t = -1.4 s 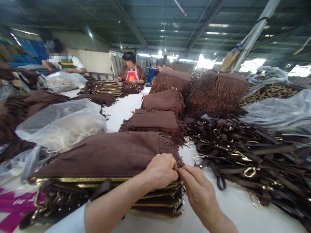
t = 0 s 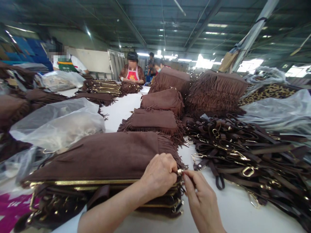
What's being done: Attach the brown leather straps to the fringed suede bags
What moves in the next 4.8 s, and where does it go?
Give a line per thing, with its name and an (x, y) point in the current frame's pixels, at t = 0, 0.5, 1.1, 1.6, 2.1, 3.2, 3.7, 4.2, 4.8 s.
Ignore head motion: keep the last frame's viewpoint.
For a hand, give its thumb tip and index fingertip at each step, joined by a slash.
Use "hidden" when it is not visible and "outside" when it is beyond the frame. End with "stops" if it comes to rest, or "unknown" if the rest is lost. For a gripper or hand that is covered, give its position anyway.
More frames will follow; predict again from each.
left hand: (173, 173)/(175, 177) (174, 174)/(175, 178) (174, 175)/(174, 178) (176, 174)/(177, 179) (179, 179)/(178, 183) (173, 172)/(176, 179) (173, 173)/(177, 176) (170, 173)/(177, 176) (170, 171)/(178, 175)
right hand: (186, 176)/(181, 174) (183, 172)/(182, 173) (185, 173)/(184, 179) (186, 175)/(181, 175) (185, 177)/(182, 183) (183, 175)/(181, 182) (182, 178)/(178, 171) (178, 174)/(174, 179) (180, 179)/(177, 171)

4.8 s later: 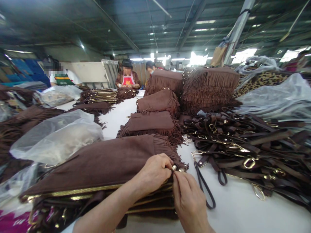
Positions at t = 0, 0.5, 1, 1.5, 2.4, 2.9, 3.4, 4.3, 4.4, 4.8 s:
right hand: (177, 179)/(173, 171) (175, 174)/(170, 176) (178, 171)/(175, 175) (176, 177)/(175, 171) (180, 171)/(176, 173) (176, 175)/(173, 169) (179, 171)/(173, 171) (180, 172)/(172, 168) (180, 173)/(173, 168) (179, 169)/(174, 169)

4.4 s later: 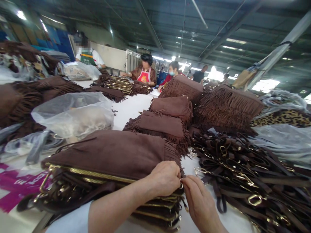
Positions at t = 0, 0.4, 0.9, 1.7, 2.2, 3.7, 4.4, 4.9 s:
left hand: (174, 183)/(182, 185) (174, 182)/(182, 187) (176, 182)/(181, 186) (178, 180)/(178, 183) (182, 185)/(180, 191) (178, 186)/(180, 189) (176, 183)/(180, 187) (177, 182)/(179, 183)
right hand: (187, 188)/(181, 180) (188, 183)/(182, 181) (190, 184)/(185, 179) (187, 182)/(184, 189) (188, 185)/(186, 195) (189, 193)/(188, 196) (190, 192)/(186, 199) (188, 186)/(185, 192)

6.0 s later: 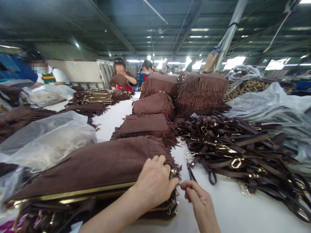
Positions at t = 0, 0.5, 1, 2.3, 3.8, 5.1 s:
left hand: (175, 177)/(168, 175) (170, 171)/(173, 177) (171, 173)/(171, 177) (170, 177)/(169, 182) stops
right hand: (186, 187)/(181, 190) (178, 175)/(174, 175) (179, 176)/(174, 175) (172, 183)/(174, 189) (177, 173)/(175, 178) (179, 172)/(178, 179)

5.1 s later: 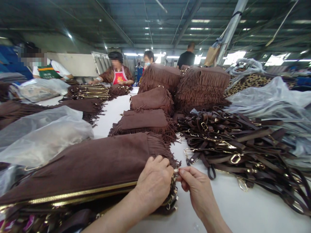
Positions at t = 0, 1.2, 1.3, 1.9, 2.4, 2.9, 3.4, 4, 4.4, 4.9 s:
right hand: (180, 168)/(179, 176) (176, 169)/(175, 169) (175, 169)/(174, 169) (178, 172)/(176, 168) (179, 168)/(180, 172) (178, 169)/(178, 176) (178, 172)/(176, 175) (178, 173)/(177, 179) (178, 174)/(176, 175) (178, 174)/(177, 178)

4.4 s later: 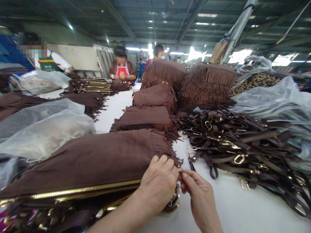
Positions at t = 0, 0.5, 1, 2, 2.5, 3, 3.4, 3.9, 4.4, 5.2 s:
left hand: (174, 174)/(173, 177) (177, 177)/(175, 177) (174, 174)/(173, 178) (176, 168)/(174, 173) (176, 169)/(173, 175) (174, 166)/(173, 173) (174, 167)/(172, 172) (174, 167)/(173, 172) (173, 167)/(172, 172) (171, 167)/(170, 171)
right hand: (182, 173)/(179, 173) (182, 172)/(180, 176) (183, 173)/(180, 177) (182, 169)/(179, 164) (181, 169)/(179, 168) (180, 167)/(179, 166) (176, 166)/(177, 168) (176, 169)/(177, 165) (178, 172)/(174, 162) (180, 167)/(176, 167)

